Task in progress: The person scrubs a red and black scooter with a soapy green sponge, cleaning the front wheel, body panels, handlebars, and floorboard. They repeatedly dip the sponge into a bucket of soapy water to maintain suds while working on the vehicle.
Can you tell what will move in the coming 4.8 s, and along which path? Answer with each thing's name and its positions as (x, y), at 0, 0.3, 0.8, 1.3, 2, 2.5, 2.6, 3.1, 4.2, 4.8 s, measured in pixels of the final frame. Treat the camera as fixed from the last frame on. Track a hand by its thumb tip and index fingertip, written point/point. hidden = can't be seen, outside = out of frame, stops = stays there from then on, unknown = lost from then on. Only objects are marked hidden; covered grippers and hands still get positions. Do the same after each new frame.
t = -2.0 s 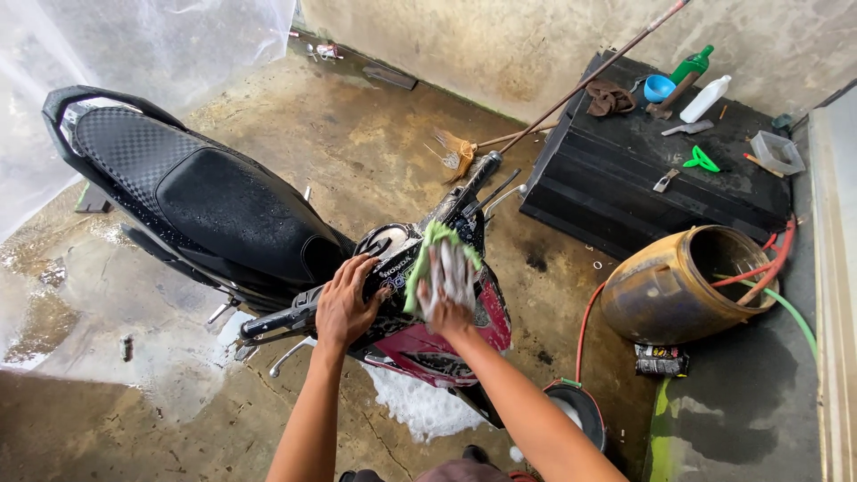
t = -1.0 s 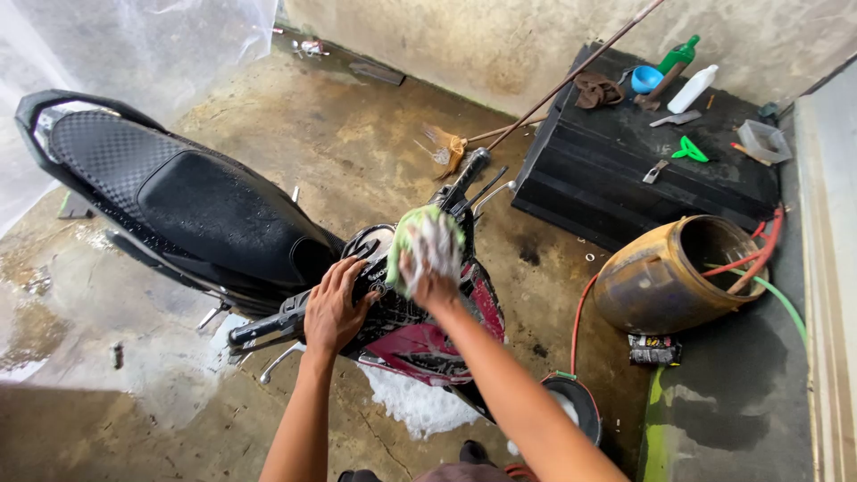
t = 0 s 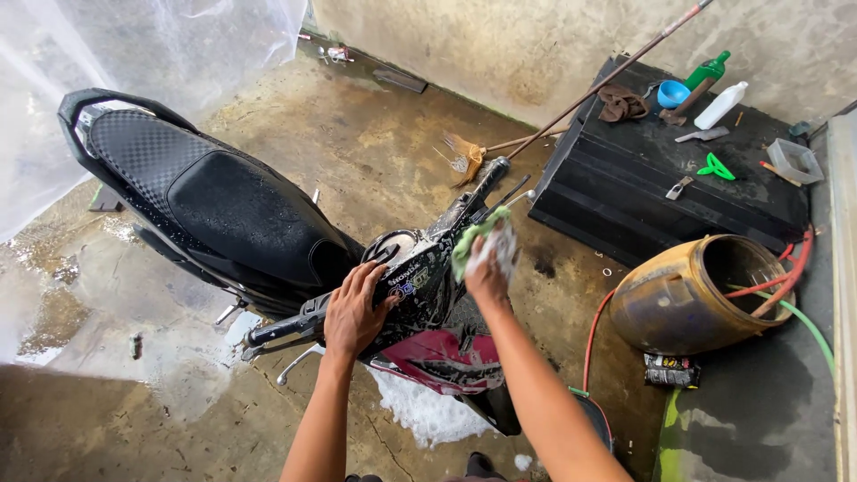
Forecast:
green soapy sponge: (483, 242) (478, 250) (454, 283) (461, 264) (453, 248) (433, 306) (435, 295) (429, 265) (356, 325) (444, 266)
black scooter handlebars: (407, 276) (407, 276) (407, 276) (407, 276) (407, 276) (407, 276) (407, 276) (411, 284) (415, 292) (406, 289)
left hand: (398, 299)/(382, 265) (396, 301)/(382, 266) (397, 300)/(382, 266) (400, 302)/(384, 267) (398, 304)/(383, 269) (398, 305)/(385, 271) (397, 306)/(385, 272) (399, 308)/(385, 271) (310, 362)/(306, 311) (347, 358)/(318, 322)
right hand: (476, 236)/(495, 220) (470, 247)/(493, 223) (441, 300)/(449, 275) (439, 270)/(461, 245) (440, 255)/(459, 225) (409, 333)/(420, 300) (411, 320)/(428, 283) (411, 269)/(422, 239) (337, 352)/(326, 332) (433, 253)/(453, 226)

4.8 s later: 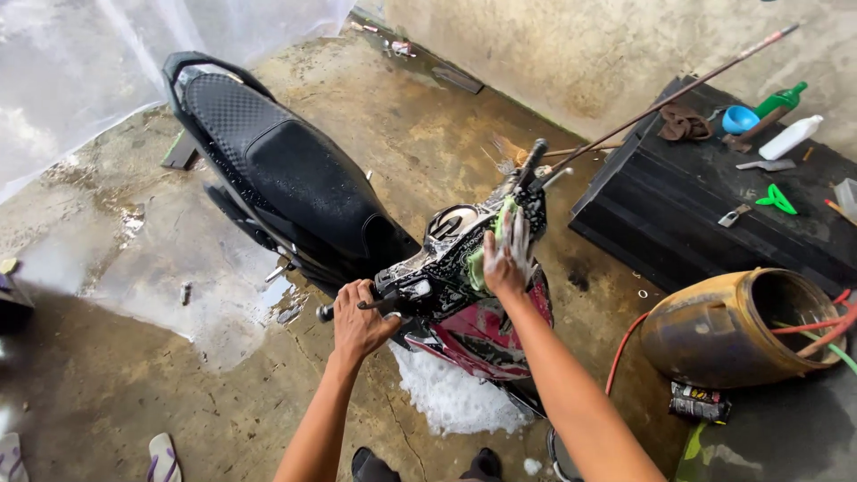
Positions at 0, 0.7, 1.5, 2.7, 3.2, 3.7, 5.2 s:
green soapy sponge: (495, 246) (456, 279) (465, 283) (463, 280) (492, 234) (476, 249) (518, 213)
black scooter handlebars: (462, 260) (466, 253) (473, 250) (472, 243) stops
left hand: (396, 322)/(373, 286) (416, 328)/(382, 297) stops
right hand: (488, 233)/(506, 212) (433, 286)/(440, 265) (454, 296)/(462, 269) (448, 288)/(468, 260) (478, 231)/(506, 212) (458, 265)/(467, 240) (508, 209)/(530, 196)

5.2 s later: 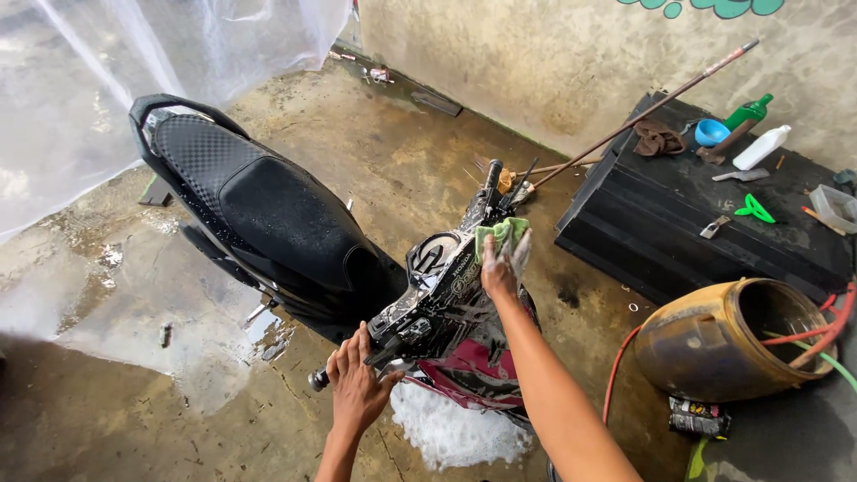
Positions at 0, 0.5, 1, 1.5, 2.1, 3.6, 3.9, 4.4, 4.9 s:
green soapy sponge: (501, 241) (437, 315) (503, 237) (469, 301) (502, 226) (491, 255) (449, 314) (507, 231) (464, 316)
right hand: (490, 239)/(512, 222) (424, 339)/(440, 304) (492, 239)/(509, 225) (450, 316)/(484, 287) (486, 230)/(503, 218) (475, 263)/(495, 235) (437, 336)/(443, 302) (497, 231)/(515, 220) (448, 336)/(470, 304)

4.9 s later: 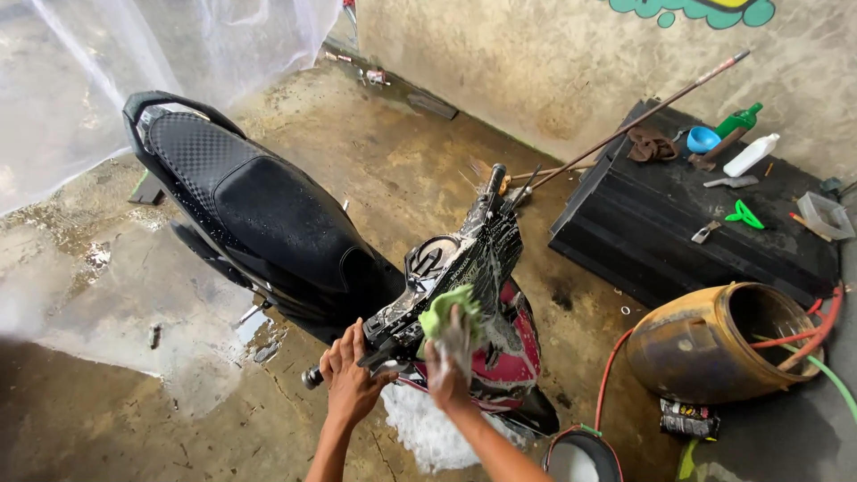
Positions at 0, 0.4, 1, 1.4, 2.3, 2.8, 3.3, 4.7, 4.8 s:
green soapy sponge: (450, 317) (451, 292) (474, 259) (476, 245) (466, 218) (415, 285) (465, 230) (394, 301) (424, 267)
right hand: (434, 336)/(455, 305) (434, 304)/(449, 269) (463, 262)/(481, 237) (465, 252)/(482, 227) (448, 224)/(466, 239) (401, 300)/(410, 293) (452, 235)/(466, 245) (384, 306)/(391, 299) (418, 271)/(435, 282)

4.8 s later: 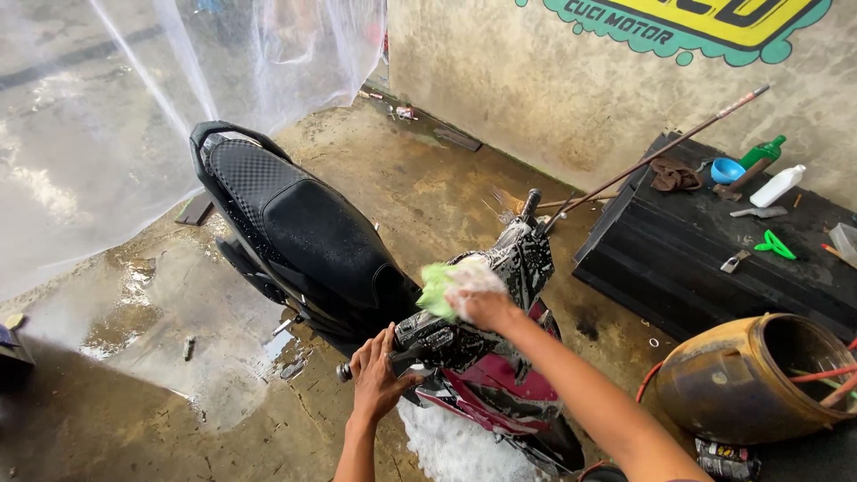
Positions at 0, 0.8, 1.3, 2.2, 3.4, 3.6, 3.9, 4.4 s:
green soapy sponge: (454, 285) (447, 304) (472, 266) (496, 245) (468, 276) (416, 325) (450, 298) (449, 294)
right hand: (448, 289)/(465, 301) (436, 322)/(436, 303) (464, 279)/(472, 283) (491, 256)/(498, 270) (464, 301)/(466, 279) (413, 337)/(411, 317) (446, 303)/(462, 312) (443, 308)/(446, 307)

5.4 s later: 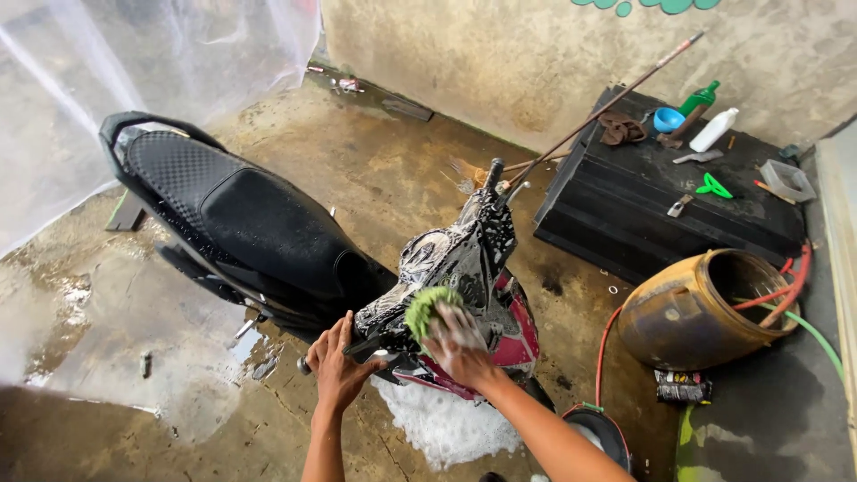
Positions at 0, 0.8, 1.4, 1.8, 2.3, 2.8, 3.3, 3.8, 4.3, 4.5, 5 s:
green soapy sponge: (437, 316) (455, 277) (475, 214) (440, 293) (504, 233) (434, 319) (463, 298) (503, 356) (632, 451) (612, 472) (641, 470)
black scooter handlebars: (449, 270) (450, 264) (451, 268) (451, 260) (450, 267) (446, 269) (442, 269) (448, 274) (485, 250) hidden hidden
left hand: (393, 368)/(349, 313) (394, 362)/(351, 309) (394, 360)/(353, 309) (395, 355)/(352, 305) (398, 363)/(355, 312) (393, 363)/(352, 314) (383, 361)/(351, 316) (393, 369)/(357, 336) (583, 421)/(592, 395) (593, 449)/(601, 431) outside/(615, 475)
right hand: (424, 330)/(426, 307) (430, 293)/(432, 261) (443, 222)/(457, 214) (416, 320)/(425, 281) (484, 246)/(501, 222) (410, 337)/(432, 313) (434, 324)/(441, 309) (536, 349)/(512, 340) (646, 453)/(632, 442) outside/(624, 479) outside/(638, 479)

